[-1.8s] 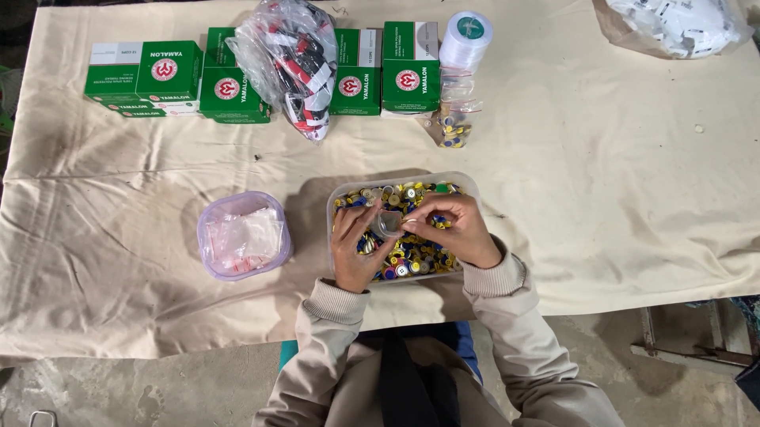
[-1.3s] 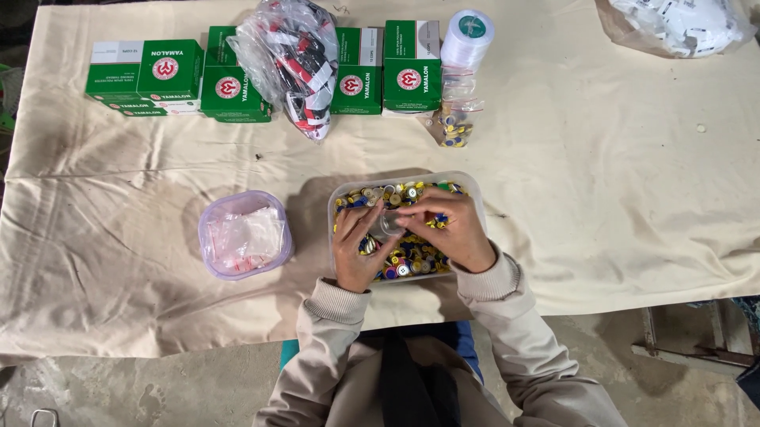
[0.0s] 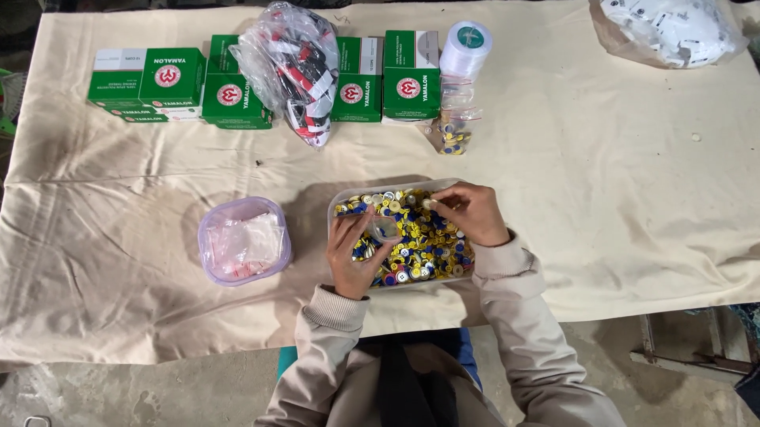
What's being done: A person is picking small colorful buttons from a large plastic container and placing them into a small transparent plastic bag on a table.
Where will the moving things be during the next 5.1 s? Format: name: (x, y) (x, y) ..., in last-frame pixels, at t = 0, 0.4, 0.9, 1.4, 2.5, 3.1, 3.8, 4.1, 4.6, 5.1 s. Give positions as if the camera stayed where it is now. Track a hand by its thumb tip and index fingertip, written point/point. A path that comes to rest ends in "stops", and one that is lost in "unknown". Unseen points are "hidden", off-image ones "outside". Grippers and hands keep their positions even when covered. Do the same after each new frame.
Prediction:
shiny gold button: (429, 204) (409, 220) (401, 225) hidden hidden hidden hidden hidden hidden hidden
right hand: (434, 204)/(431, 196) (414, 224)/(413, 213) (402, 227)/(403, 214) (395, 226)/(395, 214) (432, 211)/(434, 207) (405, 228)/(401, 217) (397, 225)/(402, 221) (391, 223)/(394, 220) (416, 197)/(412, 190) (410, 207)/(406, 198)

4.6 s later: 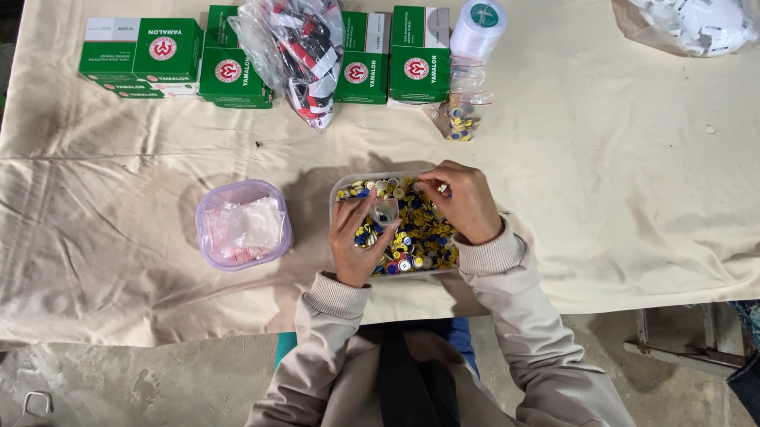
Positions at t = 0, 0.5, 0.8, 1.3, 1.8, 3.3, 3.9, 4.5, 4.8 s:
small yellow button: hidden hidden (414, 185) (415, 214) (408, 219) hidden hidden hidden hidden
right hand: (422, 184)/(418, 177) (415, 195)/(411, 185) (421, 190)/(420, 184) (419, 215)/(408, 208) (414, 221)/(408, 217) (425, 212)/(429, 201) (419, 207)/(421, 198) (407, 214)/(404, 196) (438, 220)/(439, 211)

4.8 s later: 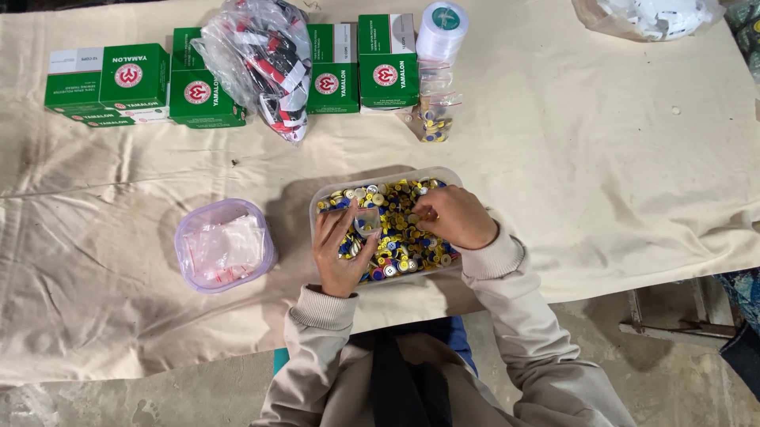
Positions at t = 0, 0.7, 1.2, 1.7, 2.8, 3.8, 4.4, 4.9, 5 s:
blue and yellow button: hidden (409, 212) (385, 212) (378, 214) hidden hidden hidden hidden hidden
left hand: (376, 228)/(354, 199) (377, 230)/(348, 195) (383, 232)/(360, 204) stops
right hand: (420, 223)/(420, 214) (410, 216)/(408, 207) (384, 221)/(382, 206) (380, 213)/(377, 205) (390, 202)/(387, 191) (380, 222)/(372, 217) (370, 216)/(372, 215) stops

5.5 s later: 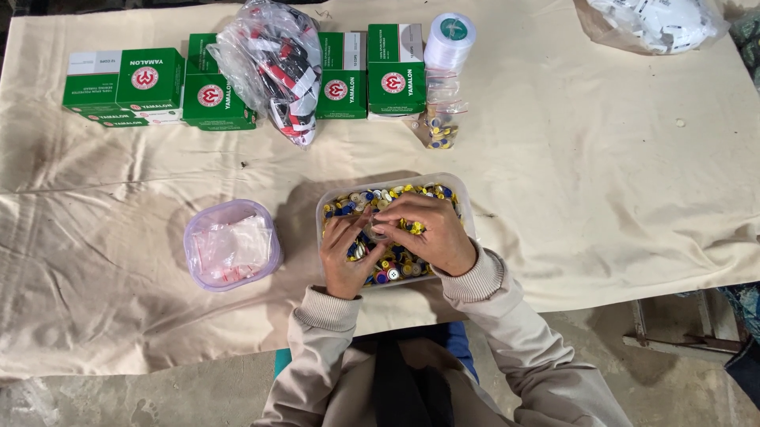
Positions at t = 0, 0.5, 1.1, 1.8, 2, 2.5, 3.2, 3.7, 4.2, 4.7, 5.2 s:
small clear zip bag: (375, 230) (376, 227) (377, 226) (378, 230) (379, 231) (380, 229) (378, 229) (385, 230) (402, 209) (378, 225) (380, 231)
small yellow button: hidden hidden (406, 218) (386, 226) (388, 225) hidden hidden hidden hidden hidden hidden
left hand: (383, 234)/(370, 209) (385, 234)/(365, 209) (386, 234)/(366, 209) (387, 236)/(372, 213) (388, 237)/(371, 211) (387, 237)/(371, 214) (382, 234)/(366, 208) (397, 244)/(394, 257) (398, 212)/(403, 234) (401, 217)/(386, 170) (383, 234)/(368, 185)
right hand: (378, 222)/(374, 218) (411, 221)/(409, 211) (408, 222)/(407, 219) (387, 226)/(378, 221) (391, 225)/(382, 224) (382, 223)/(374, 212) (379, 238)/(388, 230) (396, 214)/(393, 218) (423, 179)/(420, 180) (393, 221)/(386, 222) (444, 232)/(447, 226)

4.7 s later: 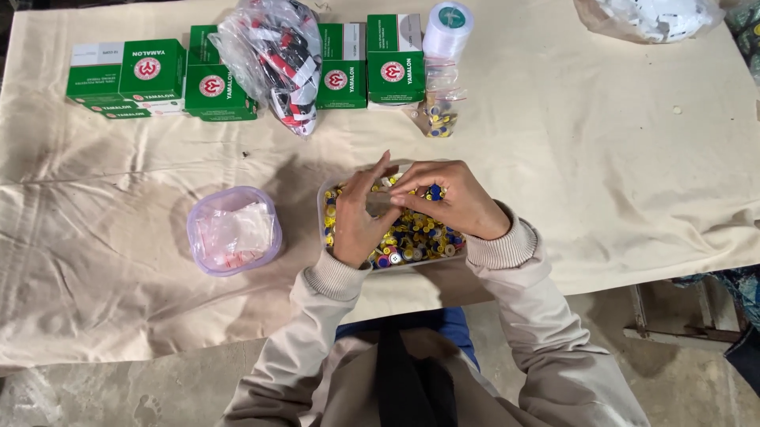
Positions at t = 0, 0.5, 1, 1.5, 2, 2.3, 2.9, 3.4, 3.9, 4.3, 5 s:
small clear zip bag: (379, 203) (382, 208) (386, 208) (388, 205) (386, 205) (393, 190) (399, 169) (449, 115) stops
small clear zip bag: hidden hidden hidden hidden hidden hidden hidden hidden (241, 235) (239, 236) (332, 212)
small pale button: hidden hidden (426, 199) (389, 211) hidden hidden hidden hidden hidden hidden hidden
left hand: (401, 197)/(386, 150) (384, 216)/(368, 165) (396, 219)/(379, 167) (405, 220)/(381, 162) (396, 223)/(368, 159) (404, 215)/(396, 215) (389, 165)/(392, 168) (312, 170)/(302, 131) (224, 247)/(206, 232) (217, 242)/(201, 238) (298, 211)/(290, 217)
right hand: (393, 197)/(386, 197) (444, 216)/(447, 210) (429, 203)/(424, 196) (394, 213)/(390, 208) (389, 227)/(395, 218) (400, 188)/(397, 187) (412, 174)/(413, 124) (466, 115)/(460, 110) (460, 122)/(461, 121) (460, 125)/(458, 124) (442, 140)/(436, 142)

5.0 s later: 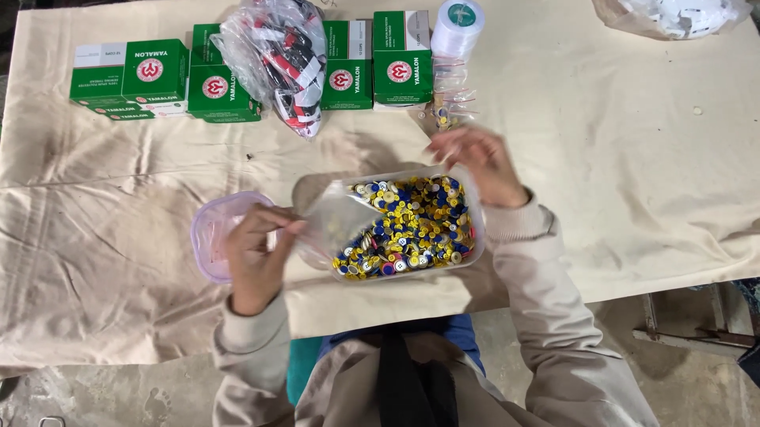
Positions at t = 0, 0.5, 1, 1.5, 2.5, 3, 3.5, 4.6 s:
small clear zip bag: (334, 222) (389, 216) (366, 226) (390, 225) (378, 202) (373, 204) (383, 211) (386, 212)
blue and yellow button: hidden hidden hidden hidden hidden hidden (426, 204) (407, 213)
left hand: (299, 221)/(290, 227) (364, 224)/(354, 203) (366, 211)/(345, 193) (384, 217)/(388, 201) (395, 217)/(393, 199) (389, 212)/(362, 192) (402, 219)/(379, 191) (399, 219)/(382, 193)
right hand: (448, 147)/(442, 149) (431, 195)/(419, 198) (374, 245)/(374, 235) (404, 218)/(403, 218) (397, 215)/(400, 206) (402, 240)/(404, 234) (426, 210)/(425, 203) (399, 212)/(403, 206)

